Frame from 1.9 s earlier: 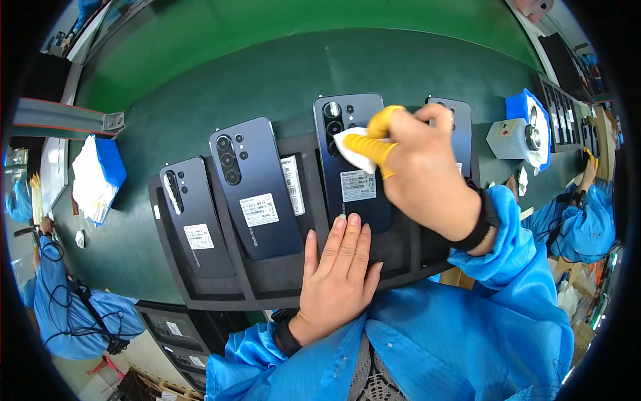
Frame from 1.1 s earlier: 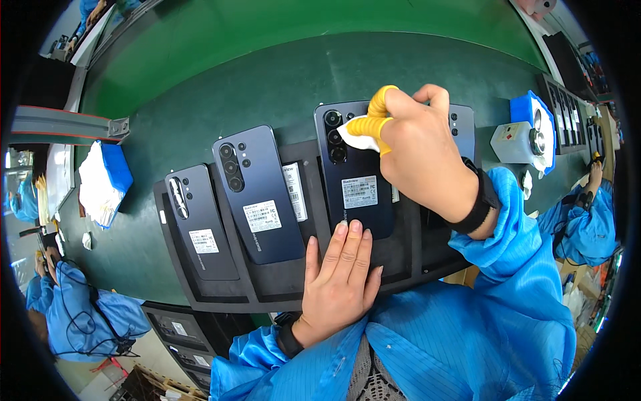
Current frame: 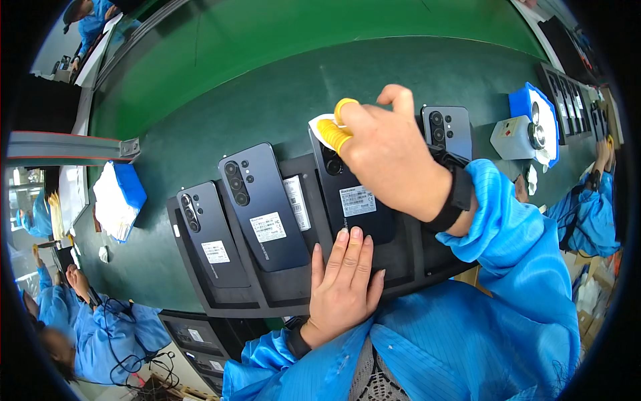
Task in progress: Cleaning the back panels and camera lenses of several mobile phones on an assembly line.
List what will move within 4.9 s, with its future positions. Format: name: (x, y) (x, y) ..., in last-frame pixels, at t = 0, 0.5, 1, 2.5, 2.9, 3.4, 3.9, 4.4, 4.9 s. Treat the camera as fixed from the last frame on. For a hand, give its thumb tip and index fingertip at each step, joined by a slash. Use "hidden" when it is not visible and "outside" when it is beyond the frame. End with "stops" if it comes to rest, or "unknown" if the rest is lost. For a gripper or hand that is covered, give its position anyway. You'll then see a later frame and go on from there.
folded white cleaning wipe: (324, 128) (343, 132) (321, 142) (355, 112) (340, 153) (344, 163) (335, 170) (244, 177) (268, 188)
right hand: (345, 144)/(352, 142) (372, 139)/(356, 130) (342, 141)/(333, 143) (370, 118)/(373, 122) (361, 175)/(355, 166) (374, 174)/(359, 163) (380, 174)/(331, 165) (268, 184)/(270, 182) (295, 184)/(282, 183)

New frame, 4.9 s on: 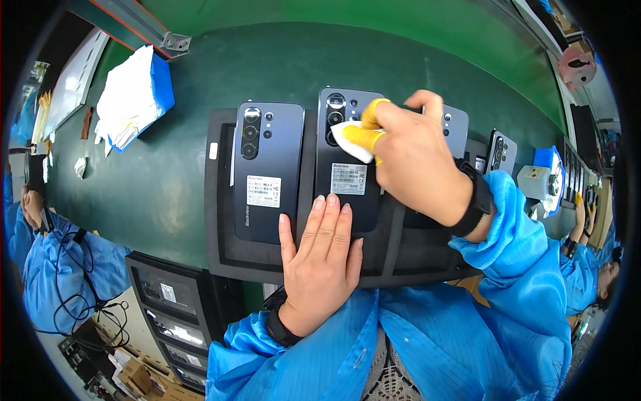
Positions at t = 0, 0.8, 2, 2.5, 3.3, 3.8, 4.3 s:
folded white cleaning wipe: (352, 140) (368, 135) (343, 155) (339, 127) (366, 148) (357, 126) (477, 90)
left hand: (352, 244)/(345, 207) (353, 246)/(345, 210) (352, 244)/(346, 207) (353, 246)/(347, 210) (354, 248)/(347, 211) (359, 254)/(354, 218) (352, 249)/(345, 209)
right hand: (383, 147)/(369, 141) (392, 147)/(380, 138) (373, 170)/(363, 159) (362, 136)/(362, 136) (396, 162)/(383, 154) (382, 131)/(378, 132) (510, 110)/(484, 78)

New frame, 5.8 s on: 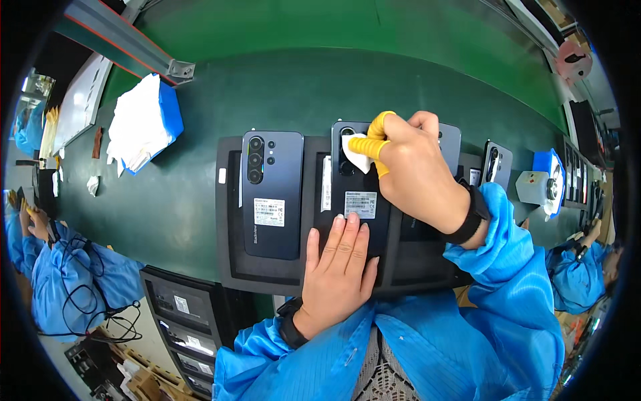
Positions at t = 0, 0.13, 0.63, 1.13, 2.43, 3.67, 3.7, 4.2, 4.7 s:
folded white cleaning wipe: (356, 151) (346, 154) (384, 137) (357, 117) (343, 127) (367, 132) (361, 132) (364, 153) (364, 153)
right hand: (382, 162)/(372, 158) (373, 162)/(365, 160) (419, 145)/(389, 134) (363, 124)/(374, 129) (360, 141)/(361, 142) (391, 140)/(374, 131) (386, 139)/(373, 132) (385, 175)/(385, 173) (393, 166)/(374, 152)

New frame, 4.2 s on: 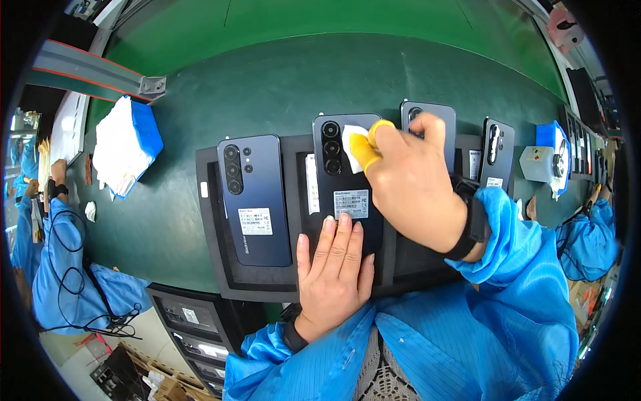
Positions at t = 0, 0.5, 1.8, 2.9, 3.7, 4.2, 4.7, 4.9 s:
folded white cleaning wipe: (354, 146) (354, 147) (257, 145) (267, 160) (230, 152) (262, 142) (256, 161) (273, 151)
left hand: (364, 260)/(356, 225) (365, 258)/(357, 223) (291, 250)/(270, 228) stops
right hand: (379, 168)/(379, 166) (387, 157)/(364, 145) (277, 161)/(277, 156) (295, 172)/(282, 163) (252, 175)/(253, 172) (278, 150)/(283, 152) (283, 176)/(274, 172) (299, 157)/(274, 152)

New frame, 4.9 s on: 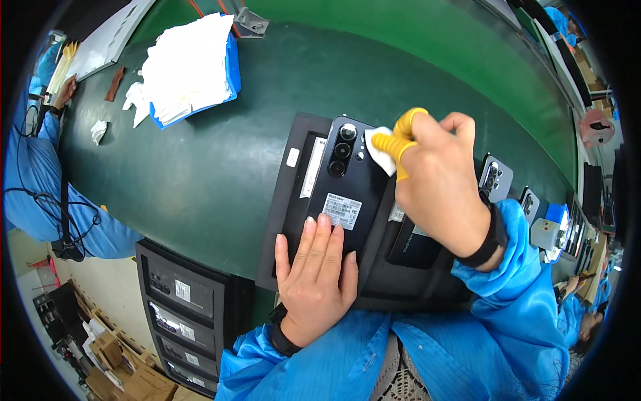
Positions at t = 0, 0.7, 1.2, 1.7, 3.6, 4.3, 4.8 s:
folded white cleaning wipe: (380, 149) (390, 136) (350, 177) (335, 167) (379, 156) (344, 190) (348, 187)
right hand: (402, 166)/(382, 151) (417, 151)/(406, 142) (376, 205)/(363, 188) (366, 184)/(354, 176) (409, 167)/(373, 155) (375, 212)/(361, 195) (375, 211)/(365, 196)

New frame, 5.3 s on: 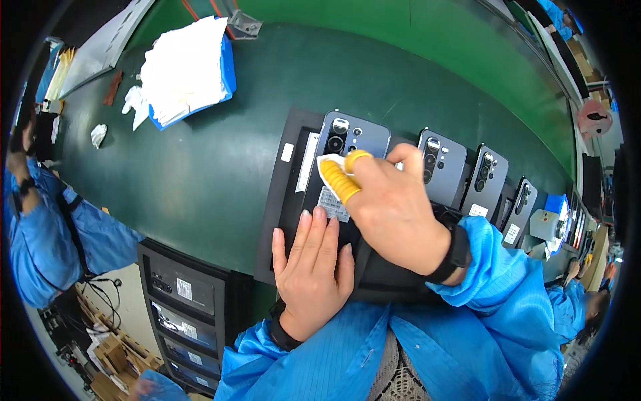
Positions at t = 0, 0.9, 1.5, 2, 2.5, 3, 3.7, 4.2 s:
folded white cleaning wipe: (330, 171) (376, 168) (546, 223) (536, 274) (516, 258) (517, 258) (519, 259) (511, 256)
black foam phone tray: (434, 229) (434, 229) (434, 229) (434, 229) (395, 212) (417, 226) (403, 216) (399, 210)
left hand: (342, 248)/(332, 219) (346, 240)/(337, 215) (343, 232)/(334, 212) (313, 229)/(306, 205) (246, 209)/(221, 189) (251, 191)/(253, 202) (247, 195)/(251, 200) (367, 258)/(365, 244)
right hand: (359, 198)/(347, 179) (399, 176)/(387, 168) (552, 237)/(556, 218) (537, 282)/(543, 272) (513, 260)/(518, 253) (511, 253)/(517, 245) (501, 254)/(506, 251) (511, 267)/(514, 260)

